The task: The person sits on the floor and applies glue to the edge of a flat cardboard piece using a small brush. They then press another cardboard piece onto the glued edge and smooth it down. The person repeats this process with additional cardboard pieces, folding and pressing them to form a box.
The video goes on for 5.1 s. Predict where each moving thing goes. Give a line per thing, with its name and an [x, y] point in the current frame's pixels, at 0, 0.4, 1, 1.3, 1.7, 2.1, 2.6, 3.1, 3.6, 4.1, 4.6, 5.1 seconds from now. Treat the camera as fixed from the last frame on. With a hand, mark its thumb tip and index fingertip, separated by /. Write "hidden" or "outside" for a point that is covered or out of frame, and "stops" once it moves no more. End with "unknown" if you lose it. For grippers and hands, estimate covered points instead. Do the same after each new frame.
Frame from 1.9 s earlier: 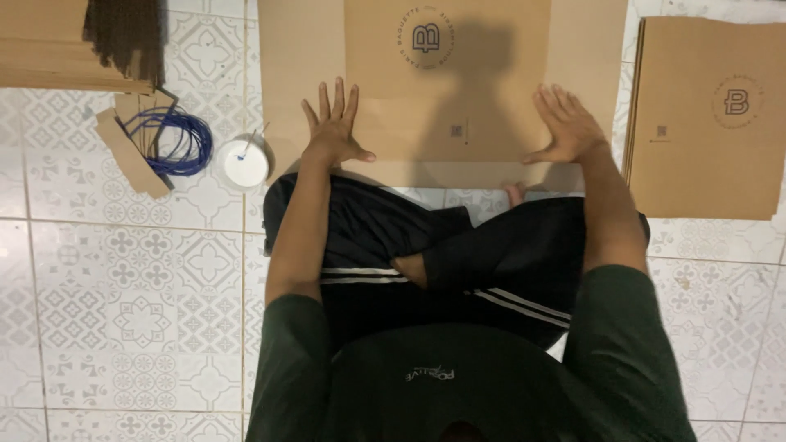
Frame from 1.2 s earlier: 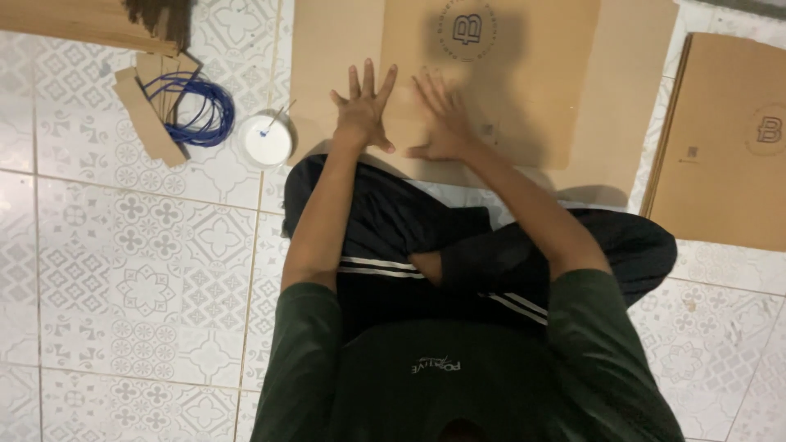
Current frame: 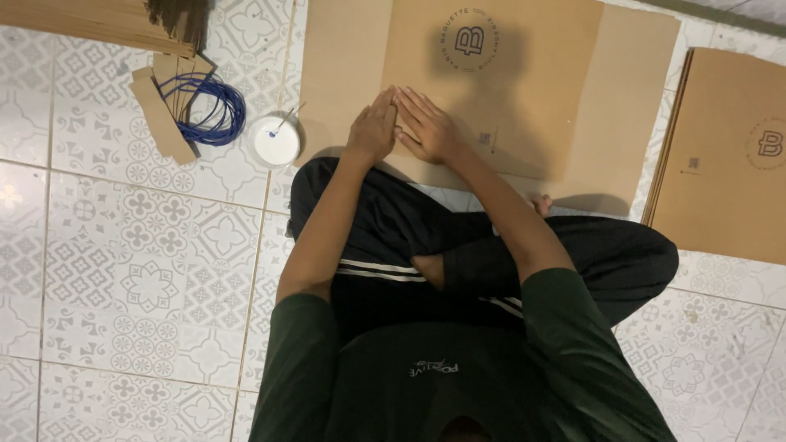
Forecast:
wide brown paper bag with logo: [488, 77] [485, 71] [492, 63] [484, 69] [483, 77] [478, 76] [476, 77] [476, 73] [481, 68] [478, 69] [475, 63] [480, 62]
left hand: [396, 128]/[393, 99] [405, 133]/[389, 104] [405, 139]/[393, 103] [406, 150]/[388, 106] [401, 158]/[408, 111] [485, 155]/[501, 131] [544, 166]/[567, 143] [456, 156]/[474, 132] [400, 153]/[411, 103] [398, 147]/[387, 71] [399, 138]/[391, 64] [386, 91]/[384, 60]
right hand: [396, 133]/[393, 99] [411, 83]/[413, 51] outside [438, 9]/outside [559, 30]/outside [554, 32]/outside [557, 33]/[587, 1] [548, 32]/outside [553, 24]/outside [391, 87]/[390, 49] [533, 102]/[541, 67] [568, 111]/[576, 79]

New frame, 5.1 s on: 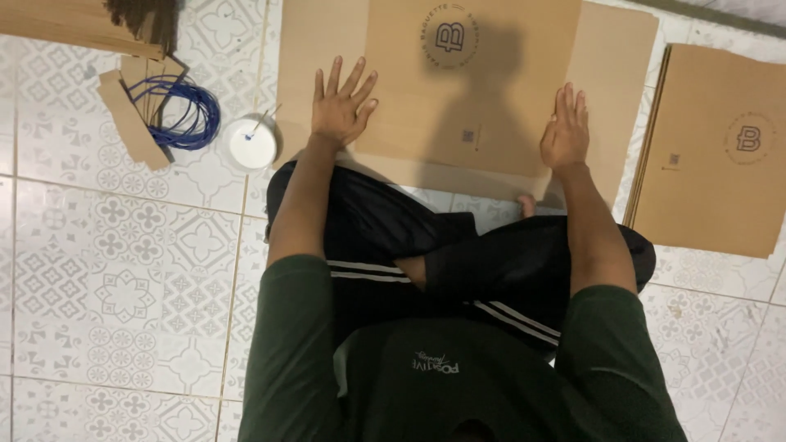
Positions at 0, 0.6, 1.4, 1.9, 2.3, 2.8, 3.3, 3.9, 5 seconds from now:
wide brown paper bag with logo: [467, 74] [463, 77] [454, 70] [461, 69] [456, 70] [449, 72] [449, 70] [446, 67] [443, 63]
left hand: [375, 103]/[373, 74] [379, 141]/[364, 70] [372, 150]/[357, 90] [371, 153]/[359, 86] [367, 150]/[357, 85] [364, 153]/[355, 91] [364, 148]/[353, 85] [357, 147]/[348, 82] [352, 148]/[343, 82]
right hand: [555, 120]/[561, 89] [501, 107]/[507, 75] [374, 93]/[373, 58] [555, 118]/[572, 93] [552, 115]/[565, 93] [388, 108]/[382, 89] [425, 113]/[424, 94] [449, 123]/[447, 103] [540, 112]/[560, 105]

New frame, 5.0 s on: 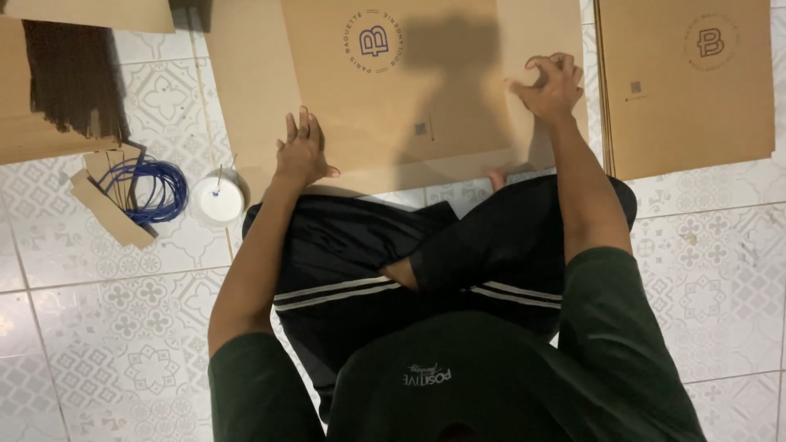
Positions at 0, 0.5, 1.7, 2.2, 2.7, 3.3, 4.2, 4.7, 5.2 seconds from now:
wide brown paper bag with logo: [398, 69] [399, 68] [390, 70] [388, 73] [386, 85] [622, 82] [664, 97] [665, 101] [678, 102]
left hand: [337, 175]/[311, 116] [335, 175]/[310, 117] [327, 173]/[308, 117] [313, 149]/[307, 122] [297, 136]/[286, 120] [313, 129]/[304, 113] [309, 138]/[303, 121] stops
right hand: [510, 85]/[529, 71] [509, 72]/[526, 84] [498, 82]/[504, 86] [470, 71]/[490, 50] [461, 66]/[474, 52] [719, 133]/[673, 129] [667, 164]/[670, 168] [661, 167]/[684, 176] [674, 151]/[673, 160]

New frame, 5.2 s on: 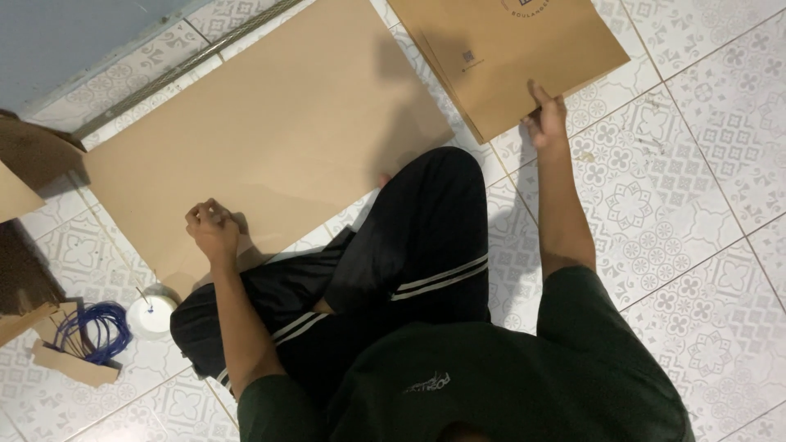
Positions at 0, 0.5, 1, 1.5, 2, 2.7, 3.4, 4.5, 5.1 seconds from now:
wide brown paper bag with logo: [513, 34] [513, 36] [506, 43] [516, 44] [504, 46] [510, 57] [546, 96] [556, 146] [557, 143]
left hand: [225, 217]/[212, 202] [223, 215]/[211, 203] [225, 216]/[213, 202] [475, 141]/[470, 113] [524, 106]/[519, 83] [517, 103]/[526, 84] [499, 112]/[495, 84] [483, 112]/[476, 118] [471, 107]/[472, 104]
right hand: [533, 77]/[542, 84] [532, 77]/[545, 72] [522, 92]/[522, 88] [590, 85]/[548, 80] [552, 89]/[530, 85] [525, 87]/[520, 90] [569, 146]/[593, 153] [600, 202]/[619, 194] [619, 201]/[633, 198]

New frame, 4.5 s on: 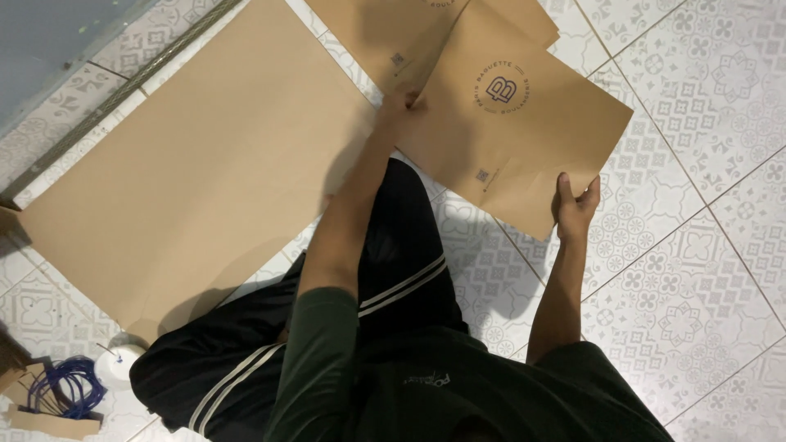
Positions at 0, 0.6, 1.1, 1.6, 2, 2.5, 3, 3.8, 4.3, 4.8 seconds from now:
wide brown paper bag with logo: [510, 119] [512, 115] [484, 69] outside outside outside [389, 10] stops
left hand: [422, 101]/[417, 110] [409, 98]/[411, 93] [374, 6]/outside [353, 46]/[325, 22] [370, 66]/[355, 38] [373, 71]/[360, 58] [337, 127]/[315, 103] [218, 272]/[194, 257] [220, 268]/[200, 255] [222, 272]/[203, 259]
right hand: [565, 174]/[583, 162] [584, 169]/[598, 163] [568, 132]/[604, 114] [452, 61]/[469, 53] [440, 55]/[456, 45] [458, 56]/[459, 57] [391, 118]/[395, 109] [373, 134]/[379, 123] [355, 137]/[353, 125] [342, 138]/[348, 129]

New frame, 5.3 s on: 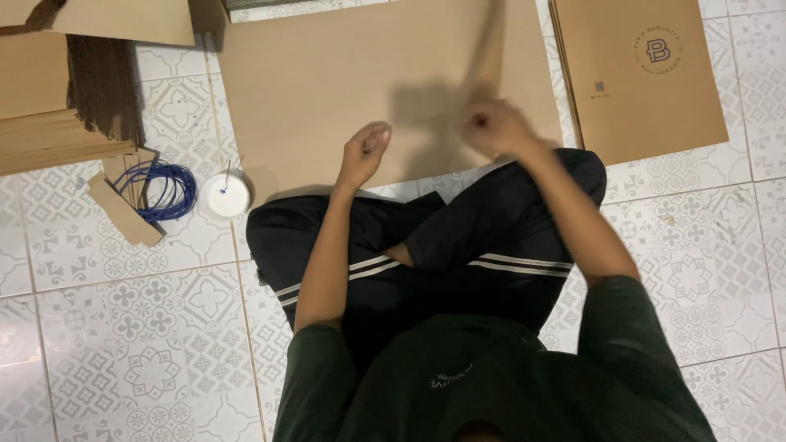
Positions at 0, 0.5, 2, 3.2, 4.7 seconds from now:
narrow folded brown paper bag with logo: [486, 59] [366, 91] [449, 62] [408, 103] [423, 109]
left hand: [390, 136]/[387, 127] [342, 130]/[328, 123] [344, 127]/[350, 139] [431, 156]/[422, 126] [474, 124]/[466, 107]
right hand: [470, 131]/[470, 130] [365, 149]/[369, 144] [519, 39]/[513, 38] [435, 111]/[448, 79] [473, 95]/[480, 47]

